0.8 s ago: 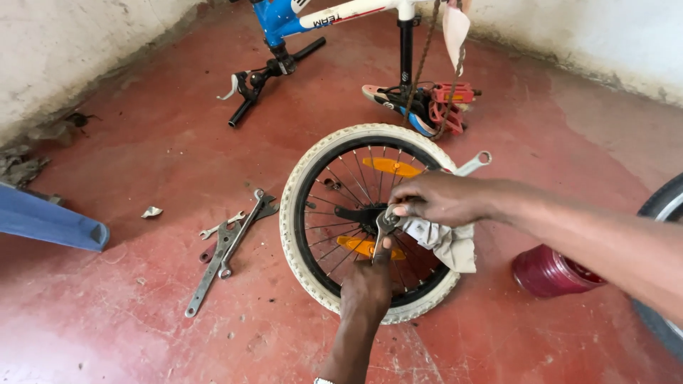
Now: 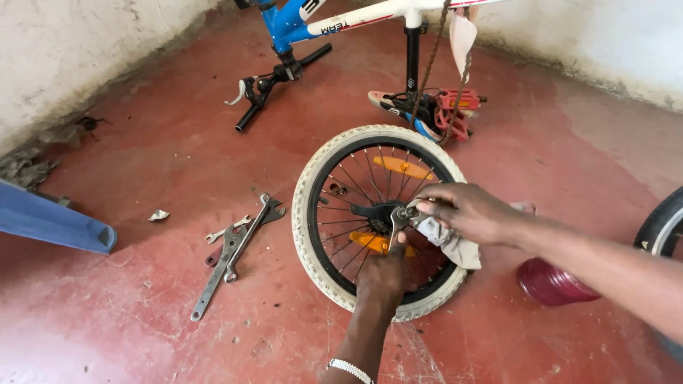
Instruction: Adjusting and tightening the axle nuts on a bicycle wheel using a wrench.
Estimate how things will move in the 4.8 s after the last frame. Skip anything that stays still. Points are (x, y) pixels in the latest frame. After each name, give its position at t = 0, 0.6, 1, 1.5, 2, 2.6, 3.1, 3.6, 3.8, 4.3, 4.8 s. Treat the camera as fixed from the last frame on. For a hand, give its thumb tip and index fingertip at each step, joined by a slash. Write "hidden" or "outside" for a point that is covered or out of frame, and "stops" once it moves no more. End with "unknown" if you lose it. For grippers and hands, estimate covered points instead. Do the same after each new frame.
long silver combination wrench: (470, 210) (443, 173) (428, 271) (465, 181) (452, 182) (445, 269) (458, 169) (423, 150) (400, 149) (373, 158) (436, 161)
left hand: (404, 232)/(418, 286) (396, 232)/(406, 282) (406, 255)/(400, 257) (408, 234)/(417, 290) (401, 246)/(407, 282) (400, 244)/(401, 259) (410, 247)/(407, 274) (403, 234)/(414, 288) (410, 250)/(413, 274) (407, 247)/(413, 277) (409, 249)/(416, 286)
right hand: (417, 203)/(411, 211) (405, 207)/(400, 209) (413, 211)/(395, 238) (415, 203)/(409, 207) (401, 211)/(416, 211) (430, 208)/(412, 238) (418, 203)/(413, 208) (408, 203)/(405, 208) (408, 211)/(409, 208) (394, 217)/(398, 203) (406, 213)/(411, 210)

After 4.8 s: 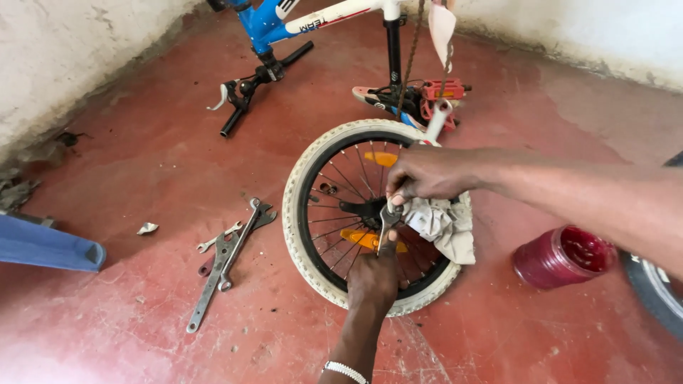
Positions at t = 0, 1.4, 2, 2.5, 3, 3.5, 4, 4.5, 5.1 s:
long silver combination wrench: (422, 153) (438, 162) (449, 222) (447, 244) (462, 217) (411, 278) (448, 203) (436, 203) (454, 195)
left hand: (400, 243)/(409, 280) (398, 241)/(403, 277) (393, 227)/(399, 277) (394, 225)/(403, 276) (396, 237)/(409, 280) (403, 235)/(402, 273) (407, 233)/(404, 273) (396, 238)/(407, 278) (393, 228)/(406, 280)
right hand: (395, 207)/(400, 203) (403, 195)/(398, 201) (412, 206)/(418, 226) (412, 209)/(415, 232) (419, 205)/(420, 219) (407, 221)/(392, 236) (418, 212)/(403, 202) (400, 214)/(406, 216) (406, 199)/(406, 209)

